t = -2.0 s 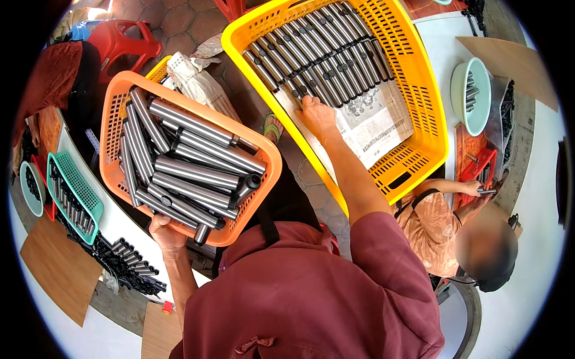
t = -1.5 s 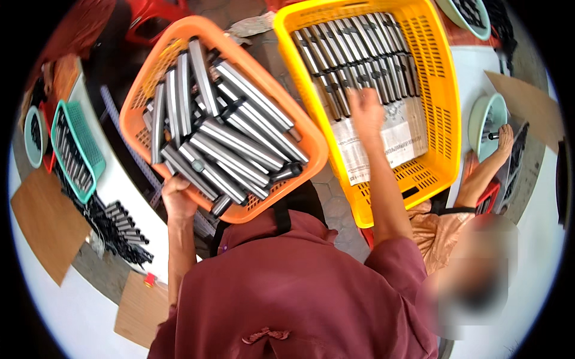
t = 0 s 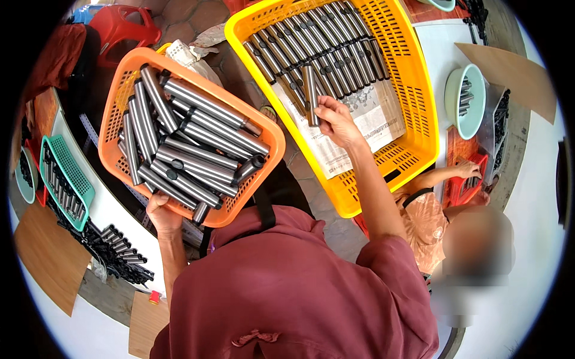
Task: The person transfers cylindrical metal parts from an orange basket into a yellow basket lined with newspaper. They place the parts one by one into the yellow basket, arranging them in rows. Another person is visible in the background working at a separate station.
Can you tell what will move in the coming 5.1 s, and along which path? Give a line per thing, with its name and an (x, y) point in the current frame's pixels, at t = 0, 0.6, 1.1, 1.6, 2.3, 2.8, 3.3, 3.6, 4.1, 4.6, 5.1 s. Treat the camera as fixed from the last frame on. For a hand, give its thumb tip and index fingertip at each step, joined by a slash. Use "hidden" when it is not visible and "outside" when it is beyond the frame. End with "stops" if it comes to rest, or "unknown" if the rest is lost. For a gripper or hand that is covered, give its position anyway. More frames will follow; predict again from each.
orange plastic basket: (190, 139) (181, 152) (178, 151) (176, 152) (176, 151) (184, 142) (196, 136) (200, 133) (194, 137) (190, 143) (190, 142)
metal tube with black ends: (311, 95) (338, 132) (334, 140) (286, 102) stops
metal tube with black ends: hidden hidden hidden hidden hidden hidden (206, 155) (199, 146) (320, 79) (319, 75) (315, 83)
left hand: (163, 196)/(167, 178) (161, 207)/(165, 185) (159, 207)/(162, 184) (158, 210)/(162, 188) (158, 206)/(163, 185) (163, 204)/(166, 180) (180, 195)/(178, 171) (180, 195)/(177, 169) (166, 197)/(170, 177) (166, 207)/(171, 184) (165, 206)/(169, 185)
right hand: (317, 108)/(315, 103) (347, 132)/(355, 126) (350, 142)/(348, 138) (295, 120)/(300, 115) (298, 117)/(301, 117) (304, 103)/(307, 104) (225, 162)/(233, 146) (224, 163)/(225, 140) (324, 93)/(330, 88) (318, 86)/(319, 78) (317, 90)/(322, 81)

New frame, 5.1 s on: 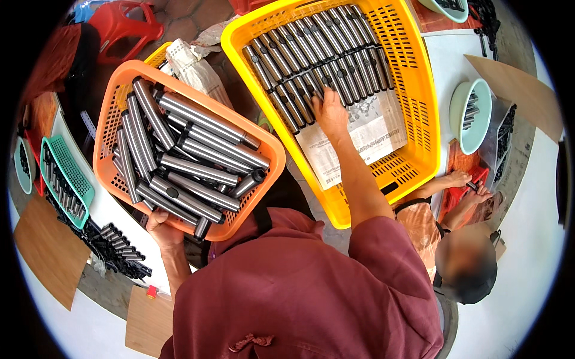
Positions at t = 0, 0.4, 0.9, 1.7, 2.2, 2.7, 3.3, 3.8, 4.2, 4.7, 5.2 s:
orange plastic basket: (187, 151) (186, 154) (210, 133) (251, 135) (256, 130) (261, 129) (257, 126) (238, 135) (236, 134) (238, 133) (251, 129)
metal tube with black ends: (154, 113) (154, 113) (154, 113) (252, 99) (256, 91) (293, 173) (391, 154) (389, 107) (392, 101) (388, 99) (393, 107)
left hand: (162, 214)/(166, 193) (162, 217)/(167, 192) (175, 194)/(179, 184) (212, 176)/(222, 164) (221, 162)/(225, 156) (224, 159)/(233, 148) (215, 161)/(220, 153) (193, 180)/(200, 167) (193, 185)/(202, 166) (193, 185)/(202, 165) (206, 178)/(212, 169)
right hand: (318, 98)/(325, 89) (316, 102)/(319, 100) (343, 108)/(344, 108) (268, 90)/(253, 81) (272, 87)/(268, 83) (307, 133)/(308, 111) (382, 140)/(383, 140) (386, 114)/(392, 110) (388, 110)/(392, 107) (389, 111)/(392, 105) (395, 134)/(403, 124)

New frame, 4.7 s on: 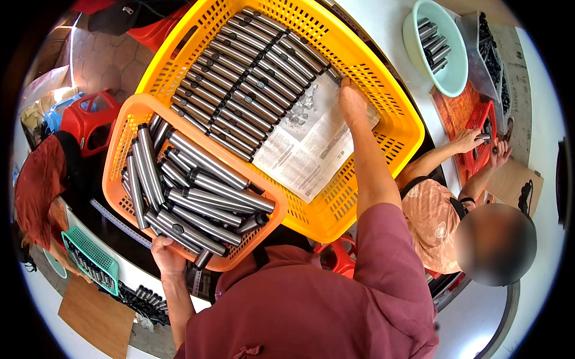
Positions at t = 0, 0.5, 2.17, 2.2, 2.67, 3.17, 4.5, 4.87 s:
metal tube with black ends: hidden hidden (311, 114) (322, 110) (322, 114) (319, 115) (340, 91) (342, 90)
left hand: (169, 240)/(171, 221) (174, 232)/(177, 224) (172, 230)/(178, 215) (173, 229)/(178, 215) (167, 234)/(172, 218) stops
right hand: (346, 91)/(347, 83) (326, 121)/(332, 104) (325, 98)/(323, 91) (345, 91)/(343, 89) (335, 125)/(330, 133) (329, 121)/(330, 114) (354, 103)/(366, 100) (352, 106)/(366, 96)

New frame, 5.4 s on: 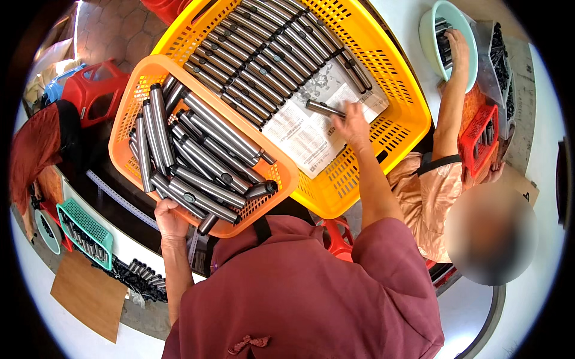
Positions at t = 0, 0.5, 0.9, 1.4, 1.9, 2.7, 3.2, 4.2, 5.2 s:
metal tube with black ends: (327, 110) (338, 84) (343, 77) (341, 74) (345, 79) stops
metal tube with black ends: hidden hidden hidden hidden (207, 109) (277, 110) (333, 93) (334, 80) (337, 80)
left hand: (173, 204)/(175, 182) (173, 204)/(173, 179) (172, 205)/(175, 182) (176, 203)/(177, 181) (179, 195)/(185, 183) (183, 189)/(189, 175) (173, 201)/(177, 184) (171, 206)/(171, 179) (175, 200)/(179, 189)
right hand: (341, 116)/(349, 105) (346, 99)/(354, 94) (345, 89)/(354, 88) (342, 83)/(349, 84) (225, 124)/(221, 102) (274, 105)/(288, 73) (336, 95)/(333, 97) (337, 92)/(344, 88) (340, 103)/(353, 83)

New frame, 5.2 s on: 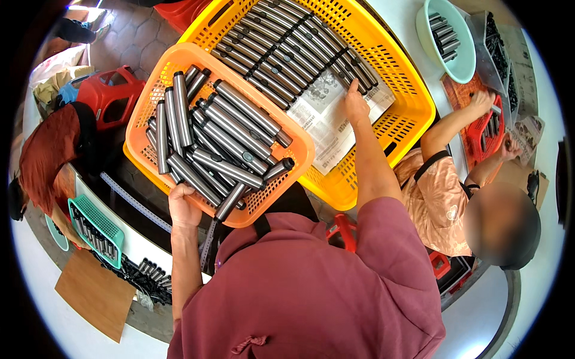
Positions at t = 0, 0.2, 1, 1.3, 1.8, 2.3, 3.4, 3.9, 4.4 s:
orange plastic basket: (217, 136) (218, 137) (217, 135) (216, 132) (220, 128) (226, 125) (218, 135) stops
metal tube with black ends: hidden hidden (180, 114) (188, 111) (189, 101) (179, 107) (337, 108) (330, 107) (333, 86)
metal tube with black ends: hidden hidden (171, 121) (176, 114) (183, 109) (170, 112) (334, 116) (329, 118) (329, 118)
left hand: (189, 188)/(194, 178) (191, 187)/(196, 178) (197, 183)/(201, 172) (201, 177)/(203, 170) (204, 169)/(206, 162) (207, 166)/(211, 156) (195, 188)/(199, 179) (196, 185)/(200, 173) (192, 189)/(197, 177)
right hand: (348, 101)/(359, 81) (345, 100)/(359, 81) (191, 117)/(185, 100) (169, 105)/(191, 75) (176, 104)/(187, 86) (164, 103)/(165, 90) (343, 122)/(345, 123) (339, 116)/(343, 112) (340, 100)/(342, 99)

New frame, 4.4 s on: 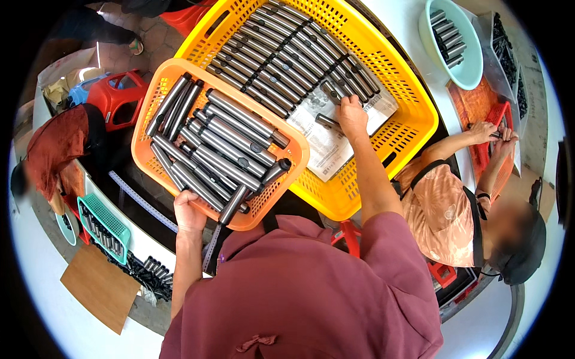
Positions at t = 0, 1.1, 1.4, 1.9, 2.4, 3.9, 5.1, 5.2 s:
metal tube with black ends: (332, 124) (332, 124) (332, 123) (326, 103) (332, 98) (337, 102) hidden hidden
metal tube with black ends: hidden hidden hidden hidden hidden hidden (310, 32) (337, 75)
left hand: (193, 194)/(198, 183) (193, 195)/(197, 181) (194, 193)/(197, 183) (193, 196)/(198, 183) (192, 195)/(198, 182) (194, 195)/(198, 181) (203, 190)/(205, 174) (202, 190)/(206, 176)
right hand: (342, 108)/(345, 106) (340, 112)/(348, 109) (339, 133)/(347, 128) (338, 113)/(341, 109) (341, 110)/(352, 104) (349, 86)/(369, 80) (294, 64)/(308, 59) (333, 93)/(344, 89)

